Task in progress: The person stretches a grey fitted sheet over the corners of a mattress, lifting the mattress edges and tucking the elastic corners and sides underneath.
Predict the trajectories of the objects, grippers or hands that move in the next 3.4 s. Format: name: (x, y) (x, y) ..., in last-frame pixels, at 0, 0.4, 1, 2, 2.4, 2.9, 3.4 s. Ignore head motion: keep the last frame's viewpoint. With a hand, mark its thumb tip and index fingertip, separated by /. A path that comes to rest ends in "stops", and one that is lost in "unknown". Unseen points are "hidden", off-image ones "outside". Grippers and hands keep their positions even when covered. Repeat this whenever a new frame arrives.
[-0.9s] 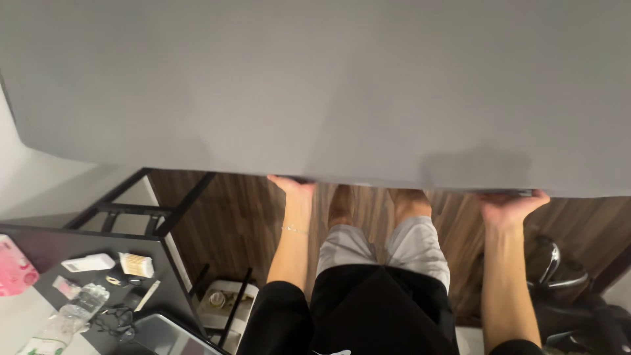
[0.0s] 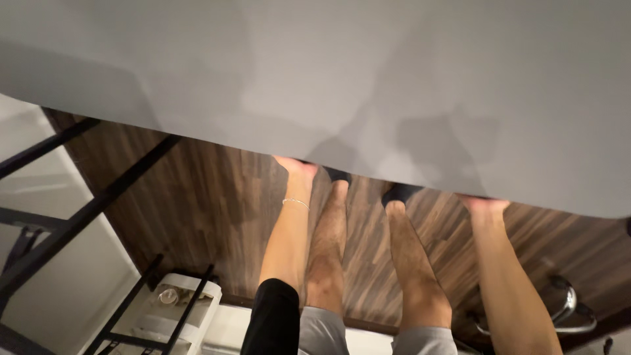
mattress with grey fitted sheet: (325, 74) (337, 67) outside stops
left hand: (269, 136)/(291, 121) (293, 134)/(294, 143) outside unknown
right hand: (513, 169)/(486, 148) (512, 186)/(474, 178) outside/(516, 337) unknown

